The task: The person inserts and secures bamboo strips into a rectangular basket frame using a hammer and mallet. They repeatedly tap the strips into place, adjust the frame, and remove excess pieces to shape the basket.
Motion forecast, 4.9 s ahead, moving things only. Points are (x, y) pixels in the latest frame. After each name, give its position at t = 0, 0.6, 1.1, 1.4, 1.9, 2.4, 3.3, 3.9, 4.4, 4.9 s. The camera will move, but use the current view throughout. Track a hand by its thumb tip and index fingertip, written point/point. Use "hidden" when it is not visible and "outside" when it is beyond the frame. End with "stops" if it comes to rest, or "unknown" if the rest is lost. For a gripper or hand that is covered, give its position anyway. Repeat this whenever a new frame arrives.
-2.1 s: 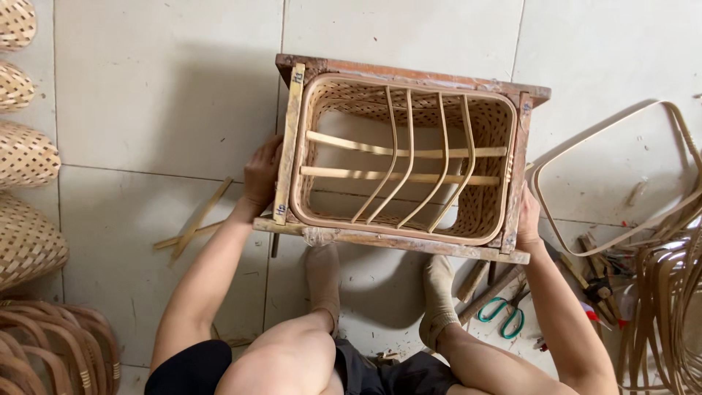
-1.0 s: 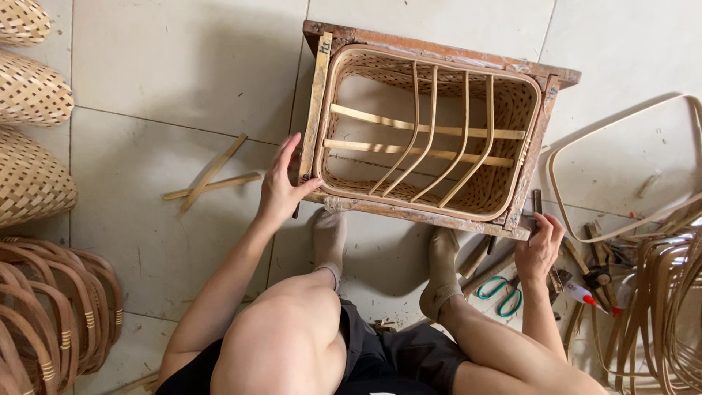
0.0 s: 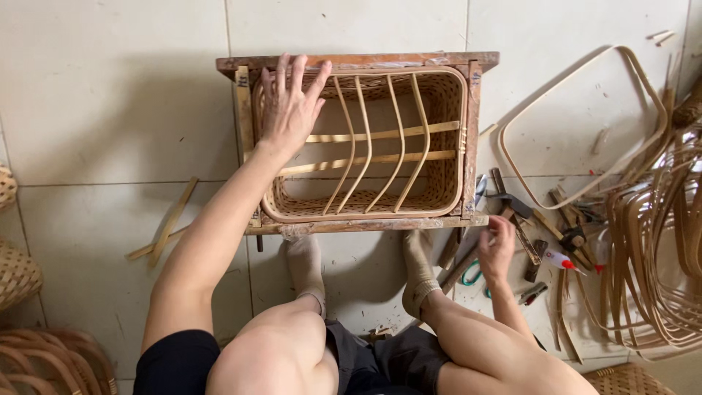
wooden mold with woven basket and orange side panel: (360, 145) (360, 152) (216, 57) (157, 23) (192, 16) (195, 18) (145, 3) stops
hammer with wooden handle: (483, 241) (483, 241) (483, 241) (483, 241) (483, 241) (504, 224) (507, 237) outside hidden hidden
left hand: (316, 104)/(327, 63) (393, 224)/(404, 179) (334, 157)/(303, 112) (266, 103)/(236, 63) (222, 82)/(199, 51) (273, 44)/(270, 3) (411, 14)/outside outside (409, 2)/outside outside
right hand: (484, 230)/(487, 220) (455, 252)/(460, 237) (328, 200)/(330, 169) (304, 205)/(294, 197) (490, 175)/(502, 156) (509, 212)/(525, 198) (489, 248)/(505, 248) outside outside outside

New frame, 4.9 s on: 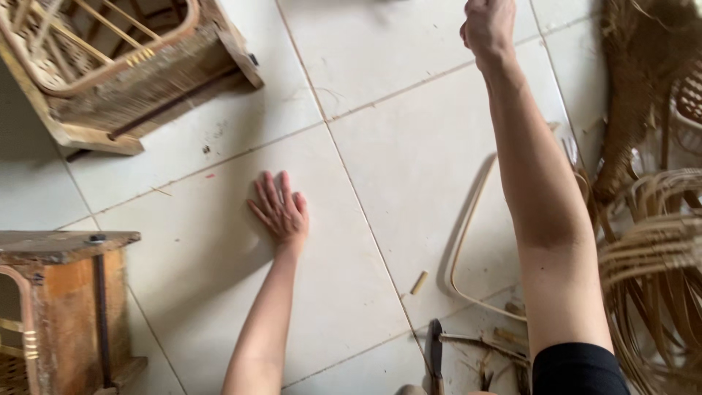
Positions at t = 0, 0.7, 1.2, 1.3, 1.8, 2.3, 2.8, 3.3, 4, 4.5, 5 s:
dark wooden mold with woven basket: hidden (392, 262) outside outside outside outside outside outside outside outside outside
hammer with wooden handle: hidden (482, 320) outside outside outside outside outside outside hidden hidden hidden
large bunch of bent bamboo strips: hidden (398, 216) (351, 393) outside outside outside outside outside outside outside outside
left hand: (299, 194)/(282, 173) (376, 272)/(367, 235) outside outside outside outside outside outside outside outside outside
right hand: outside/(473, 9) outside outside outside outside outside outside outside outside outside outside

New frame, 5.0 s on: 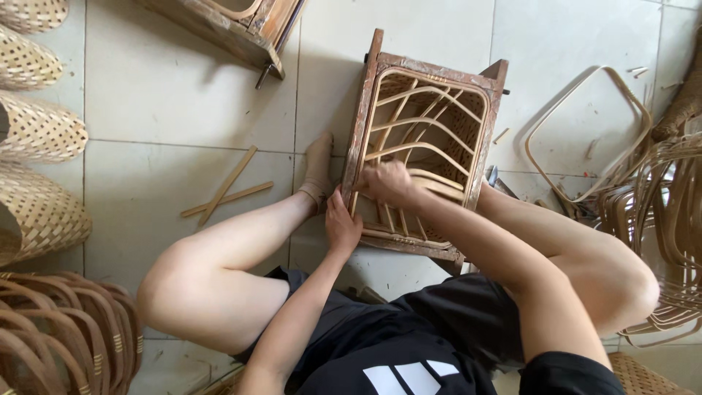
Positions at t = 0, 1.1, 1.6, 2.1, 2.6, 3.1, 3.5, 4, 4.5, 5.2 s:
large bunch of bent bamboo strips: (422, 162) (427, 113) (431, 163) (442, 154) (423, 164) (413, 153) (412, 150) (396, 106) (345, 78) outside
left hand: (355, 212)/(337, 185) (359, 162)/(340, 149) (358, 157)/(340, 145) (358, 157)/(342, 146) (360, 159)/(342, 147) (365, 152)/(343, 144) (364, 148)/(344, 142) (418, 122)/(399, 98) (363, 65)/(362, 60) (386, 105)/(366, 63)
right hand: (363, 190)/(380, 183) (381, 128)/(383, 110) (436, 114)/(435, 123) (436, 112)/(435, 117) (424, 116)/(421, 125) (405, 113)/(406, 119) (406, 101)/(402, 112) (375, 100)/(386, 66) (391, 120)/(388, 82) outside

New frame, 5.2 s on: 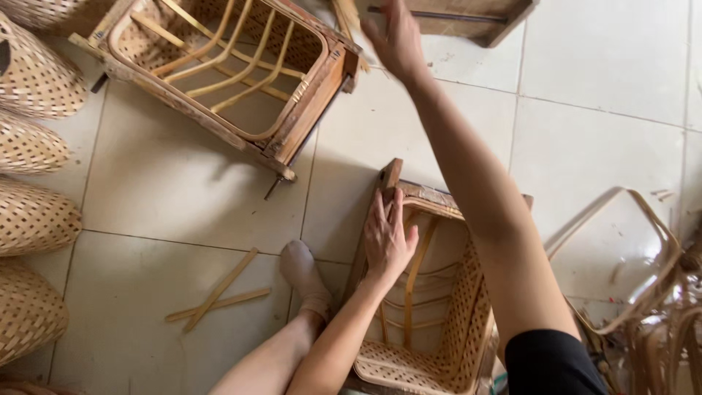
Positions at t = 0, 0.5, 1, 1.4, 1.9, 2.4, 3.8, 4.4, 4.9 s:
pair of long bamboo strips: (401, 287) (410, 269) (405, 266) (412, 268) (584, 254) (570, 324) stops
small bunch of short bent bamboo strips: (426, 298) (426, 298) (426, 298) (426, 298) (426, 298) (418, 280) (423, 276) (419, 271) (429, 258)
left hand: (413, 226)/(396, 189) (398, 251)/(397, 223) (398, 255)/(398, 226) (393, 251)/(389, 224) (396, 253)/(387, 227) (396, 249)/(380, 224) (401, 250)/(384, 223) (402, 253)/(384, 226) (406, 257)/(388, 229)
right hand: (366, 32)/outside (427, 235)/(444, 221) (399, 232)/(410, 211) (413, 249)/(425, 220) (579, 256)/(594, 233) (392, 304)/(391, 296) (394, 301)/(395, 298) (405, 281)/(405, 274) (412, 275)/(413, 268)

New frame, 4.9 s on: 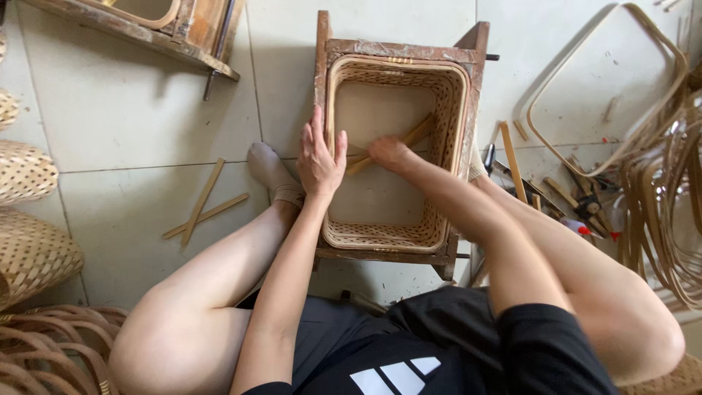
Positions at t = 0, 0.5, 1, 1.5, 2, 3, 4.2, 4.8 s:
dark wooden mold with woven basket: (395, 151) (395, 151) (395, 151) (395, 151) (395, 151) (395, 151) (351, 137) (342, 159)
small bunch of short bent bamboo strips: (393, 146) (503, 116) (540, 147) stops
rectangular bamboo rim hoop: hidden hidden hidden hidden hidden (498, 79) (584, 90) (584, 90)
dark metal socket wrench: hidden hidden hidden hidden hidden (633, 212) (534, 236) (472, 65)
left hand: (343, 134)/(317, 107) (437, 230)/(399, 229) (450, 241)/(412, 246) (450, 237)/(419, 240) (368, 175)/(337, 151) (269, 42)/(259, 31) (278, 50)/(252, 50) (277, 55)/(276, 57)
right hand: (379, 166)/(380, 160) (503, 137)/(516, 128) (410, 190)/(416, 177) (410, 198)/(416, 180) (425, 226)/(435, 223) (573, 133)/(572, 121) (531, 244)/(540, 242) (469, 72)/(468, 59)

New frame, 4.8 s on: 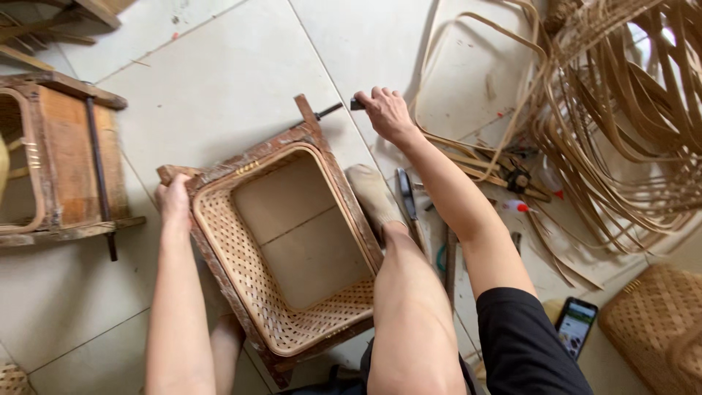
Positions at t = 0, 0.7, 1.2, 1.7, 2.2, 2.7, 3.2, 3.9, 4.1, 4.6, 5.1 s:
dark wooden mold with woven basket: (285, 244) (290, 247) (288, 246) (285, 246) (291, 246) (298, 254) (308, 252) (315, 255) (315, 254) (311, 254) (313, 259)
dark metal socket wrench: (362, 104) (338, 116) (336, 115) (350, 111) (352, 108) (362, 111) (369, 110) (373, 119) (374, 121) (375, 113) (365, 123)
left hand: (185, 177)/(186, 177) (195, 175)/(199, 178) (197, 177)/(192, 186) (195, 177)/(195, 182) (197, 176)/(194, 183) (200, 178)/(198, 182) (204, 178)/(200, 178) (213, 179)/(208, 175) (213, 178)/(201, 171) (215, 181)/(206, 178) (213, 182)/(203, 179)
right hand: (365, 108)/(358, 99) (340, 135)/(348, 132) (342, 136)/(349, 136) (339, 130)/(348, 126) (341, 126)/(345, 127) (332, 121)/(333, 112) (337, 122)/(343, 116) (330, 141)/(337, 135) (339, 132)/(348, 123) (345, 131)/(346, 122) (357, 144)/(351, 120)

